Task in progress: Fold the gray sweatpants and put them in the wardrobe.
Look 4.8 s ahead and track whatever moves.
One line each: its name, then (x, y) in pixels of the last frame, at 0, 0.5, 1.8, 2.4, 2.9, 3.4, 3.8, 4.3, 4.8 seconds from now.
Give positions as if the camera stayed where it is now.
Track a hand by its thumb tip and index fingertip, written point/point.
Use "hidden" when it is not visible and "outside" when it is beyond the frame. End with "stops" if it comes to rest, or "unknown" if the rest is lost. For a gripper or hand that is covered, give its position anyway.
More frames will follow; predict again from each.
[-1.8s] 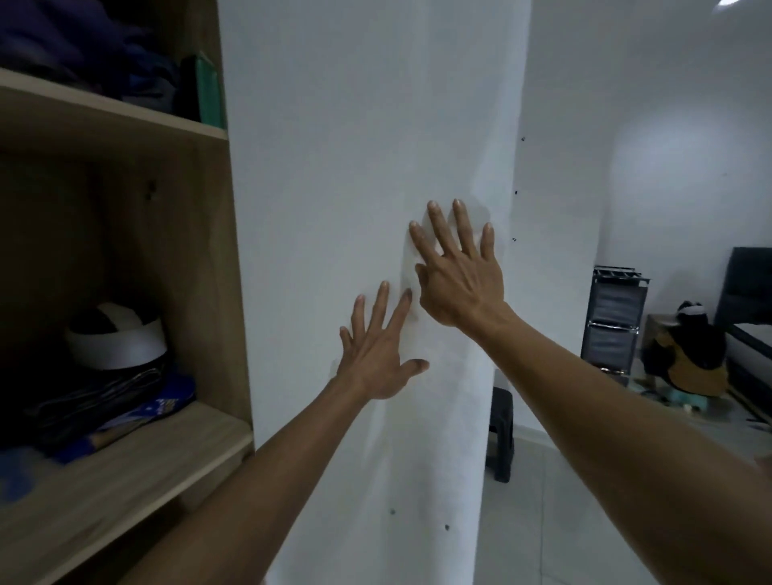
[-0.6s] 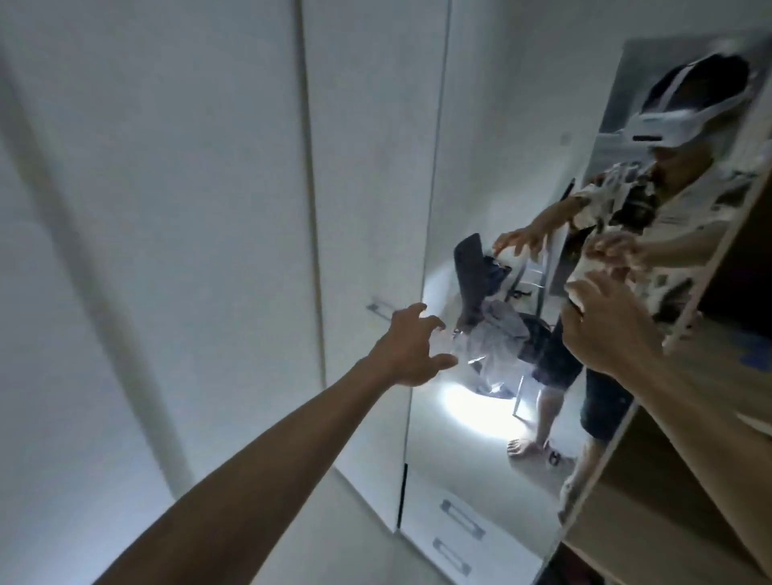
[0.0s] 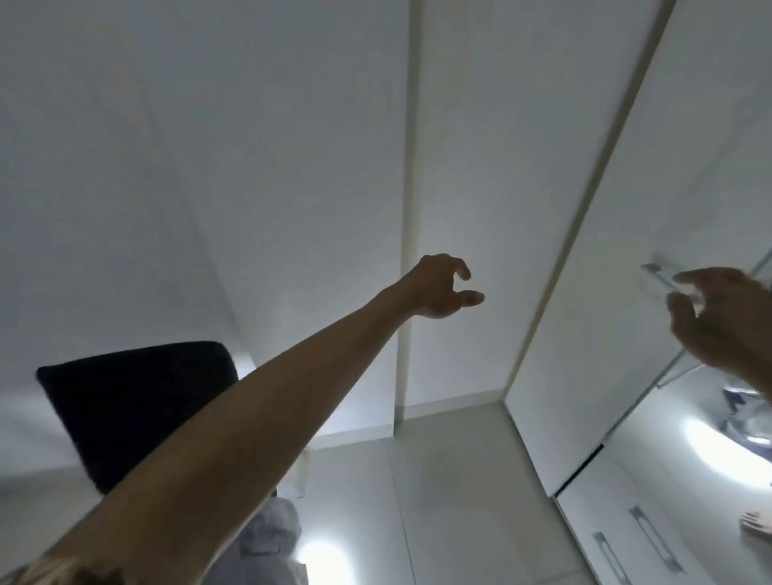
gray sweatpants: (263, 545) (263, 545) (166, 581) outside outside outside hidden hidden hidden
left hand: (481, 296)/(465, 278) (260, 401)/(247, 377) (114, 539)/(114, 531) (151, 532)/(155, 522) outside unknown
right hand: (677, 299)/(685, 292) (420, 338)/(418, 317) (159, 521)/(159, 525) (150, 543)/(157, 525) outside unknown

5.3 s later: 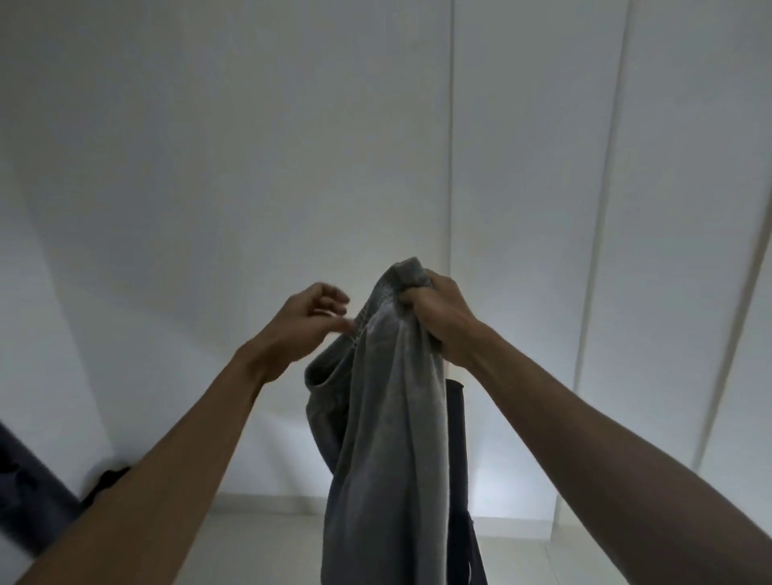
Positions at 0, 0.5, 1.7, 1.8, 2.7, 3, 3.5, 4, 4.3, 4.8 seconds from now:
gray sweatpants: (384, 428) (449, 406) (485, 427) (466, 440) (320, 503) (336, 491) outside outside outside outside
left hand: (353, 320)/(350, 304) (369, 383)/(368, 354) (389, 319)/(385, 316) (382, 322)/(381, 304) (263, 356)/(255, 351) (272, 310)/(260, 312) (387, 385)/(398, 384) (409, 431)/(416, 411) (315, 411)/(347, 400) (295, 438)/(295, 454)
right hand: (404, 302)/(396, 297) (447, 239)/(439, 250) (557, 286)/(547, 277) (544, 308)/(534, 304) (418, 366)/(420, 364) (421, 299)/(435, 305) (391, 408)/(410, 400) (456, 429)/(440, 379) (471, 493)/(457, 405) (437, 446)/(444, 420)

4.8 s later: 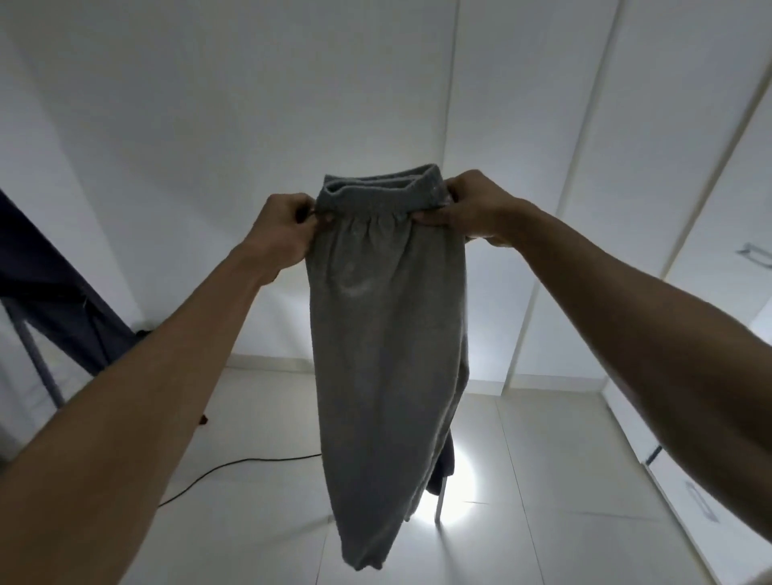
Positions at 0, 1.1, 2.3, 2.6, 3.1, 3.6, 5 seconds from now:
gray sweatpants: (386, 356) (402, 407) (397, 413) (395, 407) (397, 424) (395, 439) (383, 492)
left hand: (328, 210)/(328, 222) (374, 361)/(366, 366) (381, 367)/(368, 371) (370, 414)/(361, 424) (363, 456)/(355, 467) (366, 472)/(357, 482) (361, 581)/outside
right hand: (412, 215)/(418, 209) (434, 346)/(432, 363) (417, 362)/(422, 368) (420, 398)/(431, 398) (422, 457)/(434, 459) (403, 488)/(420, 488) (384, 583)/outside

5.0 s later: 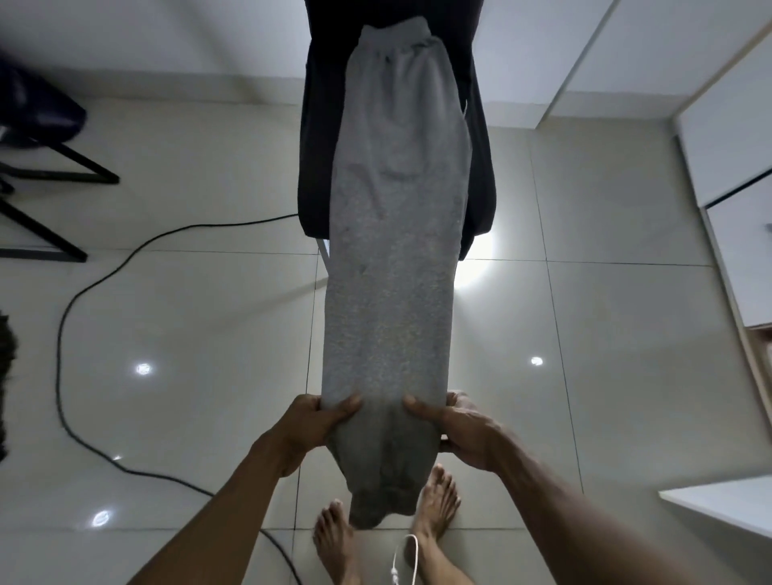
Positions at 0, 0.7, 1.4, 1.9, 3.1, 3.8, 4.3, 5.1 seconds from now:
gray sweatpants: (392, 265) (380, 225) outside (426, 16) (397, 106) (403, 129) (402, 133) (403, 40)
left hand: (366, 400)/(354, 414) (324, 420)/(302, 349) (397, 64)/(392, 45) outside (365, 97)/(347, 118) (350, 187)/(341, 210) (349, 203)/(332, 211) (345, 31)/(345, 38)
right hand: (406, 407)/(413, 400) (380, 411)/(451, 368) (468, 54)/(483, 50) outside/(463, 2) (426, 95)/(438, 104) (446, 193)/(452, 206) (454, 201)/(468, 211) (459, 31)/(459, 42)

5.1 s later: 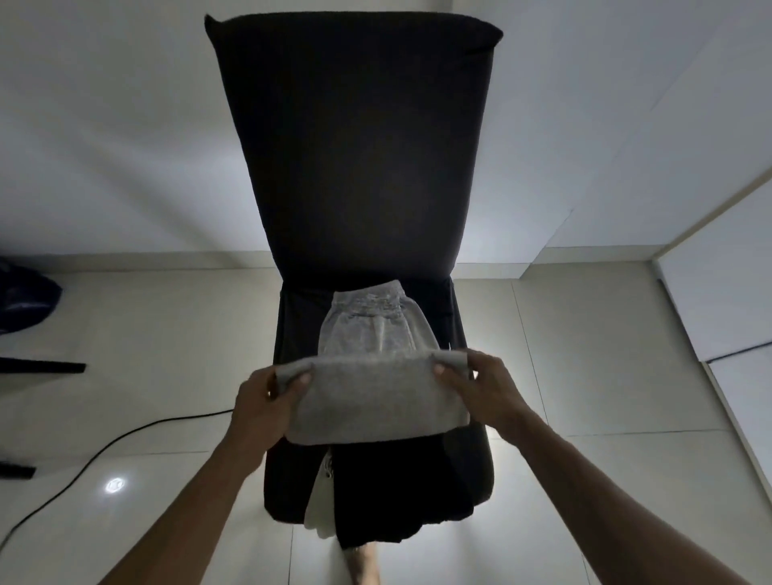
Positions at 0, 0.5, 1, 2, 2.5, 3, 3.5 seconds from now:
gray sweatpants: (374, 376) (373, 330) (370, 325) (372, 326) (374, 328) (671, 397) hidden
left hand: (310, 374)/(310, 379) (318, 275)/(315, 291) (306, 319)/(306, 346) (320, 313)/(331, 335) (337, 308)/(333, 326) (583, 321)/(567, 328) unknown
right hand: (434, 367)/(435, 366) (419, 271)/(424, 280) (430, 318)/(443, 334) (417, 309)/(418, 336) (412, 304)/(414, 322) (769, 391)/(740, 389) unknown

